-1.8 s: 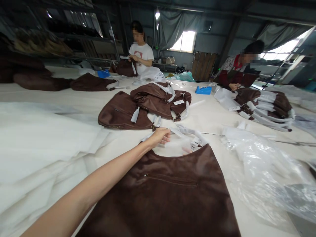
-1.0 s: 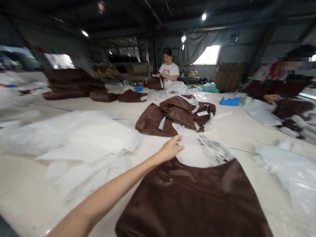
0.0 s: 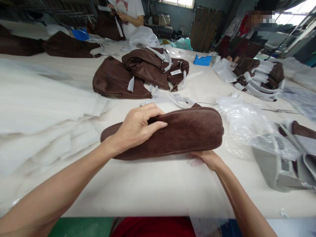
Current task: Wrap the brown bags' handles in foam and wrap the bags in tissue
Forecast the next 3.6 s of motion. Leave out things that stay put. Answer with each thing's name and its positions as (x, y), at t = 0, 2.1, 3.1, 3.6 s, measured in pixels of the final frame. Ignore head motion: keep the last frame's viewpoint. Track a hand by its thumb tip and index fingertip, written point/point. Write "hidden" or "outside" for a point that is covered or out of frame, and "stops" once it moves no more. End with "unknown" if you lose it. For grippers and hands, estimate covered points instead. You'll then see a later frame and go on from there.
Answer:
brown leather handbag: (168, 130) (167, 142) (172, 137) (172, 137)
long narrow tissue strip: (207, 194) hidden (165, 212) (165, 212)
left hand: (168, 122)/(164, 122) (175, 166)/(175, 159) (148, 154)/(145, 143) (165, 149)/(168, 141)
right hand: (188, 145)/(189, 144) (180, 112)/(177, 113) (205, 161)/(206, 147) (194, 147)/(194, 148)

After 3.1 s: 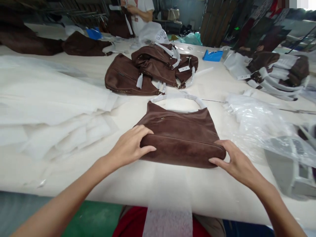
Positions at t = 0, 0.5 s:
left hand: (155, 150)/(152, 138) (171, 146)/(174, 138)
right hand: (212, 161)/(213, 147) (200, 146)/(201, 147)

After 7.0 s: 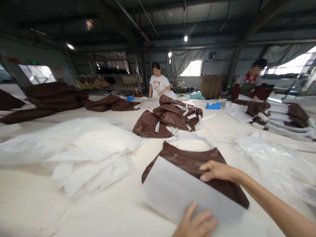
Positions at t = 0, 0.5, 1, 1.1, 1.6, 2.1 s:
brown leather handbag: (193, 168) (189, 164) (193, 162) (191, 161) (192, 164) (194, 166)
wide white tissue sheet: (157, 164) (190, 195) (185, 193) (183, 192) (189, 191) (197, 193)
right hand: (202, 182)/(209, 179) (203, 181)/(208, 181) (204, 182)/(206, 181) (206, 186)/(206, 179) (212, 182)/(217, 182) (163, 219)/(160, 203)

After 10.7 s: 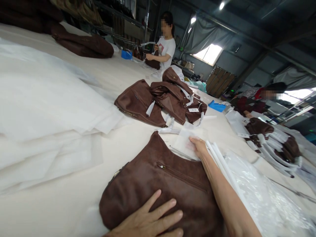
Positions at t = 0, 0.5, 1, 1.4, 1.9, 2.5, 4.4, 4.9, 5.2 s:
long narrow tissue strip: hidden (176, 185) (177, 185) (180, 191) outside (169, 199) hidden (180, 190) (180, 190)
left hand: outside/(182, 234) outside/(183, 231) outside/(177, 214) outside/(179, 227) outside/(175, 223) (169, 213)/(163, 216) unknown

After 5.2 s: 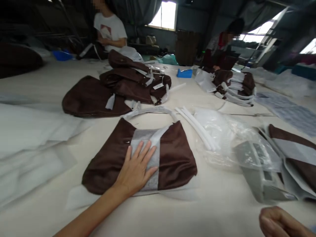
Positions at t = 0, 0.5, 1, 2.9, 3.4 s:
piece of clear tape: (223, 173) (149, 138) (151, 139) hidden hidden
piece of clear tape: hidden hidden hidden (286, 182) (288, 204)
right hand: (272, 226)/outside (154, 144)/(158, 145) (151, 137)/(154, 134) (287, 180)/(293, 190) (287, 206)/(289, 217)

